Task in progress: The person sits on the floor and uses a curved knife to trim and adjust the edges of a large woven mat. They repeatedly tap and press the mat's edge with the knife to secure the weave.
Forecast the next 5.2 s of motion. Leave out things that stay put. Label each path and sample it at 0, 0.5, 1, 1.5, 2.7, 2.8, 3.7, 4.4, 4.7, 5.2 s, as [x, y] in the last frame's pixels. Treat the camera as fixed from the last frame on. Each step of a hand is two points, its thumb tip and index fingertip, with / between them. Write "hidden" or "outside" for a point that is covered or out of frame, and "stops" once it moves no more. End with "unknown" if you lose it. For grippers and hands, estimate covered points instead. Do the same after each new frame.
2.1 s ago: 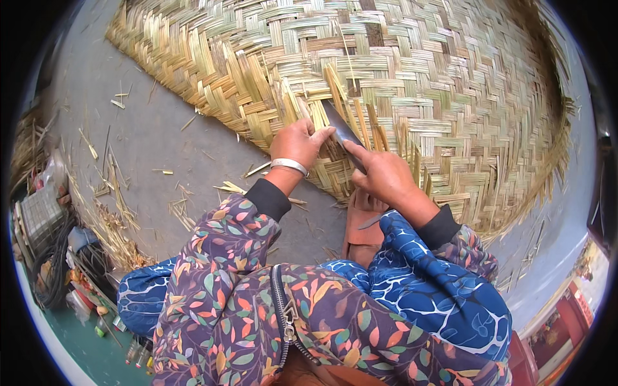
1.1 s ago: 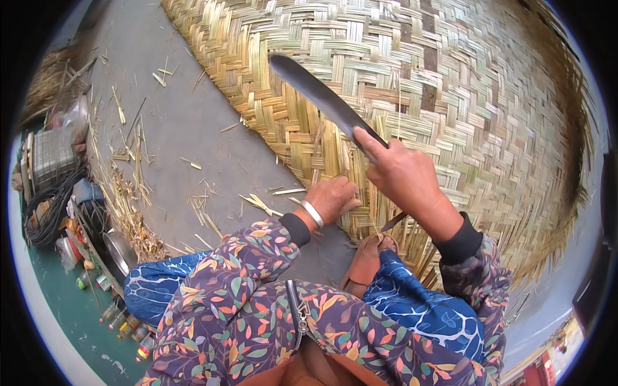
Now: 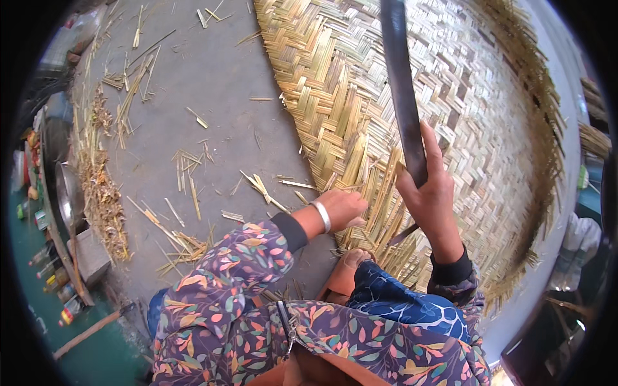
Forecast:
curved dark knife: [406, 106] [373, 125] [441, 228] [426, 236] [430, 295] [430, 297] [408, 284] [425, 275] [427, 278] [414, 293]
orange slide sandal: [342, 277] [342, 277] [342, 277] [342, 277] [370, 282] [369, 282] [370, 281] [371, 288] [372, 300] [372, 300]
left hand: [359, 220]/[355, 210] [351, 198]/[353, 188] [373, 181]/[388, 156] [368, 171]/[383, 147] [372, 262]/[394, 249] [368, 260]/[390, 247] [367, 251]/[385, 242] [381, 264]/[392, 253] [389, 252]/[406, 244] [384, 255]/[404, 237]
right hand: [402, 167]/[426, 121] [383, 183]/[395, 146] [405, 299]/[438, 264] [400, 286]/[422, 259] [401, 323]/[425, 304] [401, 325]/[424, 306] [388, 310]/[413, 296] [398, 302]/[422, 291] [399, 307]/[423, 297] [387, 321]/[412, 309]

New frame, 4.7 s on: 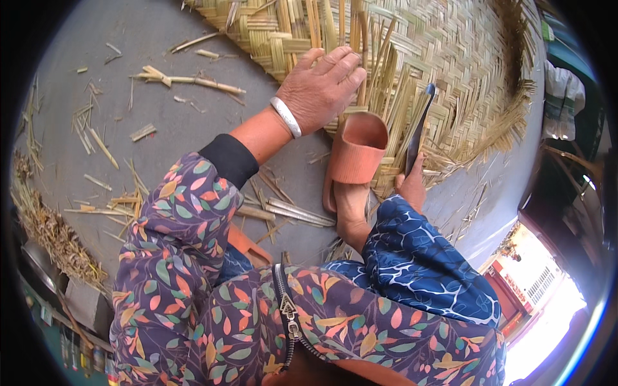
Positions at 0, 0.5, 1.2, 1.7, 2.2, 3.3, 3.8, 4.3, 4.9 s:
curved dark knife: [418, 133] [411, 158] [391, 139] [388, 137] [404, 129] [419, 134] [477, 209] [448, 187] [435, 160]
left hand: [351, 98]/[367, 75] [348, 111]/[363, 79] [331, 105]/[343, 81] [332, 108]/[344, 83] [334, 108]/[346, 83] [336, 106]/[346, 82] [332, 106]/[348, 81] [315, 102]/[338, 78] [313, 99]/[338, 77]
right hand: [402, 181]/[425, 158] [397, 204]/[418, 178] [373, 192]/[404, 167] [370, 195]/[398, 168] [387, 180]/[402, 152] [400, 215]/[418, 169] [445, 246]/[463, 229] [423, 212]/[442, 199] [410, 197]/[428, 177]

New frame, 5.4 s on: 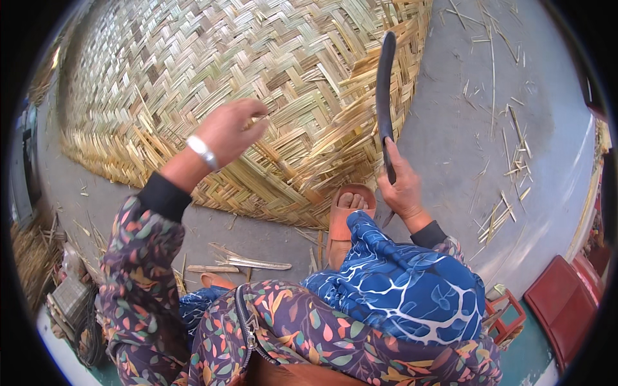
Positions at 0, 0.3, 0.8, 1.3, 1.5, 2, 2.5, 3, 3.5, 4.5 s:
curved dark knife: [383, 106] [358, 101] [369, 109] [362, 109] [359, 107] [354, 103] [354, 101] [354, 101] [355, 103] [363, 106]
left hand: [262, 124]/[260, 115] [293, 146]/[290, 140] [307, 161]/[312, 159] [295, 159]/[299, 161] [304, 161]/[308, 161] [290, 160]/[291, 159] [284, 158]/[290, 155] [307, 159]/[299, 149] [308, 169]/[304, 165] [300, 141]/[302, 138]
right hand: [384, 174]/[390, 139] [371, 166]/[370, 129] [366, 171]/[380, 138] [341, 178]/[371, 134] [341, 177]/[367, 132] [343, 172]/[363, 131] [344, 171]/[362, 129] [349, 168]/[361, 127] stops

